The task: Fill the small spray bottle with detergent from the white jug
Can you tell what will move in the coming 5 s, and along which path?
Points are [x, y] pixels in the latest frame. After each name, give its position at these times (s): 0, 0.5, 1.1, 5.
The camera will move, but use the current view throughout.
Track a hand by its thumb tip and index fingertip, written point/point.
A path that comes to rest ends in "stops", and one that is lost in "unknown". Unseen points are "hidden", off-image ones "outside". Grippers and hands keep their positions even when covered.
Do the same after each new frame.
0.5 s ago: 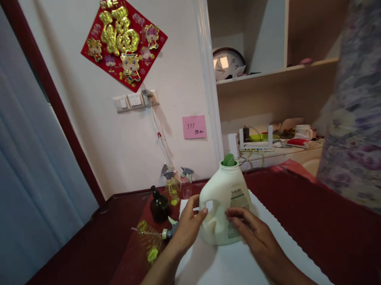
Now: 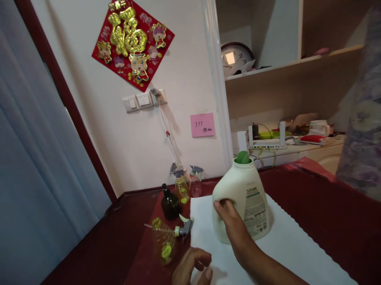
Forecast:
white detergent jug: [242, 202] [240, 207] [247, 191] hidden
small yellow spray bottle: [164, 241] [164, 241] [164, 241] [219, 223]
right hand: [215, 200]/[213, 200] [214, 198]/[215, 210] [226, 194]/[240, 213] unknown

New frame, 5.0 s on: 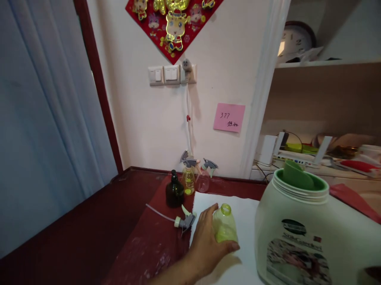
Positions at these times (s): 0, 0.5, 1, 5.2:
left hand: [234, 250]/[215, 207] [232, 217]/[227, 204] [231, 215]/[229, 207] [234, 216]/[231, 207]

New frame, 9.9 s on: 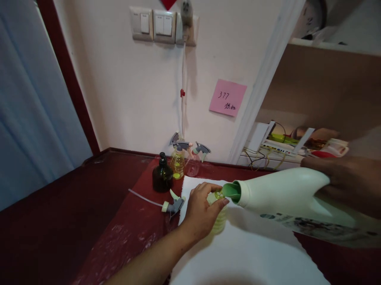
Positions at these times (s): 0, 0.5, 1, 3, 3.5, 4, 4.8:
white detergent jug: [292, 202] [310, 206] hidden [257, 189] stops
grey spray trigger head with tube: [174, 207] [174, 207] [174, 207] [174, 207] [176, 204] [176, 192] [207, 117]
left hand: [226, 199]/[224, 192] [224, 196]/[222, 190] [225, 193]/[219, 186] [192, 171]/[186, 164] [165, 215]/[179, 207] [170, 202]/[177, 196] [220, 138]/[206, 125]
right hand: [317, 182]/[304, 177] [331, 189]/[321, 186] unknown

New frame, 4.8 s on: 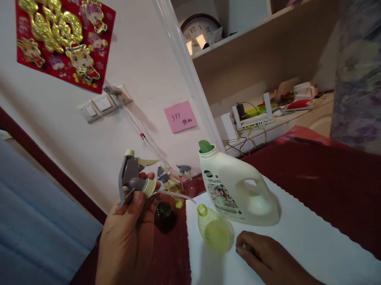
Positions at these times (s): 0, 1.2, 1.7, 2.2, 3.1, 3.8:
grey spray trigger head with tube: [132, 174] [193, 197] [195, 197] [196, 200] [199, 208] [200, 209]
left hand: [144, 187]/[138, 178] [201, 206]/[197, 200] [204, 207]/[202, 202] [203, 208]/[203, 199] [213, 223]/[206, 203] [213, 222]/[207, 206]

